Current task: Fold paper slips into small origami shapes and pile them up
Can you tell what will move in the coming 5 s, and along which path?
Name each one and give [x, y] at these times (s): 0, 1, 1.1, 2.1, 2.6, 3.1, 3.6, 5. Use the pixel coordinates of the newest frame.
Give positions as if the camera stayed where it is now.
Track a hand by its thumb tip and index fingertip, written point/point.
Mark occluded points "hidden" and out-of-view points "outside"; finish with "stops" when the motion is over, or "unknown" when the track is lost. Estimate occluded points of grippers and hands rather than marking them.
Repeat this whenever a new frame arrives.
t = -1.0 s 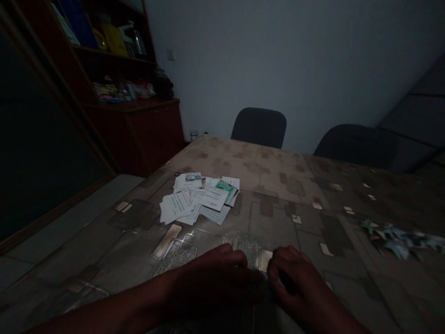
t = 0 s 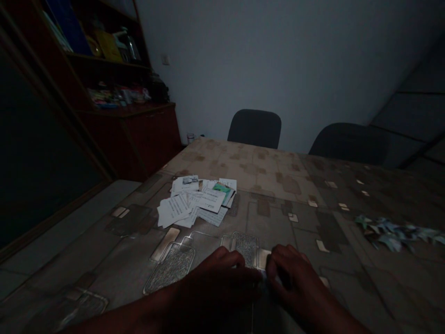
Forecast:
right hand: [274, 278]/[272, 282] [275, 291]/[266, 289] [277, 292]/[267, 288] [264, 279]/[268, 277] [268, 279]/[270, 275] [267, 281]/[262, 280] [269, 283]/[261, 282] [272, 282]/[267, 274]

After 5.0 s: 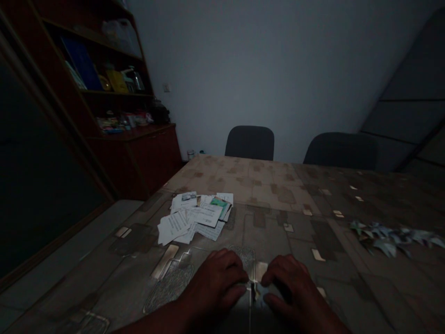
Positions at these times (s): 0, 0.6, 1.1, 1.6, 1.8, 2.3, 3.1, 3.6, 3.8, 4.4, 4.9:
small folded paper slip: [256, 292] [255, 292] [262, 275] [262, 282] [262, 282] [261, 283] [262, 286] [262, 282] [259, 277] stops
left hand: [243, 288]/[247, 288] [246, 290]/[251, 284] [258, 288]/[254, 290] [259, 292]/[244, 294] [257, 291]/[247, 295] [253, 287]/[244, 291] [254, 292]/[248, 294] [253, 287]/[247, 293] [245, 278]/[247, 286] [255, 280]/[250, 289] [258, 283]/[253, 290]
right hand: [270, 297]/[265, 288] [265, 297]/[266, 297] [268, 281]/[272, 286] [266, 286]/[271, 289] [264, 283]/[271, 291] [272, 288]/[269, 291] [273, 293]/[268, 296] [274, 288]/[268, 291] [274, 286]/[264, 278] [270, 270]/[270, 287] [267, 283]/[270, 294]

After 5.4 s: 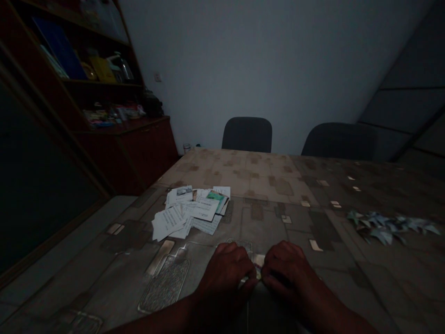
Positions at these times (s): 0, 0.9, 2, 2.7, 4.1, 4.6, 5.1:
left hand: [254, 278]/[252, 282] [252, 277]/[252, 276] [248, 286]/[250, 291] [242, 290]/[251, 288] [244, 296]/[246, 294] [248, 292]/[254, 288] [248, 285]/[248, 284]
right hand: [263, 275]/[265, 283] [266, 271]/[265, 277] [267, 272]/[265, 279] [265, 272]/[266, 280] [271, 281]/[266, 285] [267, 278]/[266, 289] [268, 278]/[266, 290]

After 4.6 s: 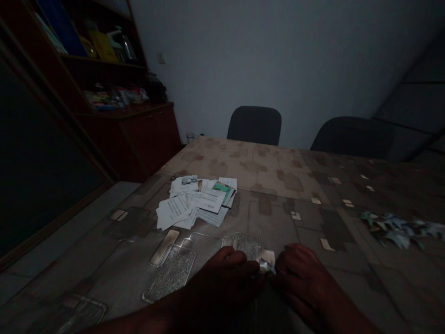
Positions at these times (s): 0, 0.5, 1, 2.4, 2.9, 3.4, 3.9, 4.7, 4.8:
small folded paper slip: [266, 267] [266, 269] [265, 266] [269, 268] [266, 267] [263, 271] [271, 285] [267, 273] [267, 272]
left hand: [255, 288]/[261, 284] [255, 281]/[255, 279] [249, 284]/[257, 280] [257, 282]/[261, 281] [257, 279]/[259, 277] [247, 275]/[260, 268] [264, 297]/[266, 292] [270, 281]/[258, 291] [273, 282]/[258, 290]
right hand: [277, 276]/[275, 287] [278, 275]/[275, 288] [278, 277]/[275, 286] [288, 281]/[275, 291] [274, 272]/[270, 264] [270, 268]/[277, 278] [285, 293]/[280, 290] [277, 277]/[275, 280] [279, 277]/[275, 280]

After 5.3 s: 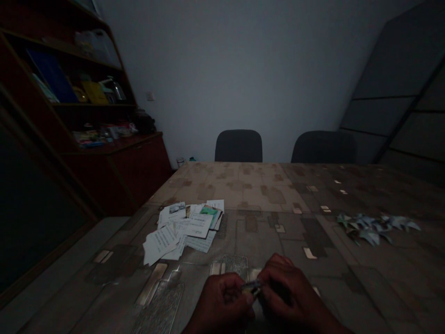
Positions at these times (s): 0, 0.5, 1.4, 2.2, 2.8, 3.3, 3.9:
small folded paper slip: [253, 289] [252, 288] [260, 297] stops
left hand: [257, 294]/[243, 302] [258, 294]/[249, 303] [254, 298]/[254, 298] [249, 301]/[243, 313] [243, 303]/[247, 303] [242, 300]/[246, 300] [241, 300]/[246, 296]
right hand: [265, 287]/[262, 297] [263, 284]/[261, 293] [261, 289]/[259, 294] [260, 299]/[266, 311] [264, 303]/[264, 311] [270, 301]/[263, 308] [271, 293]/[269, 306]

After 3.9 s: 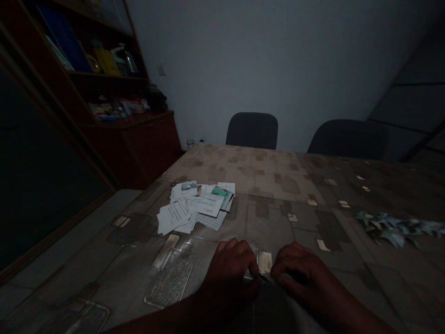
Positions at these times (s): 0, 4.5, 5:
small folded paper slip: [265, 276] [259, 278] [254, 275]
left hand: [248, 276]/[254, 275] [247, 283]/[256, 284] [247, 277]/[243, 282]

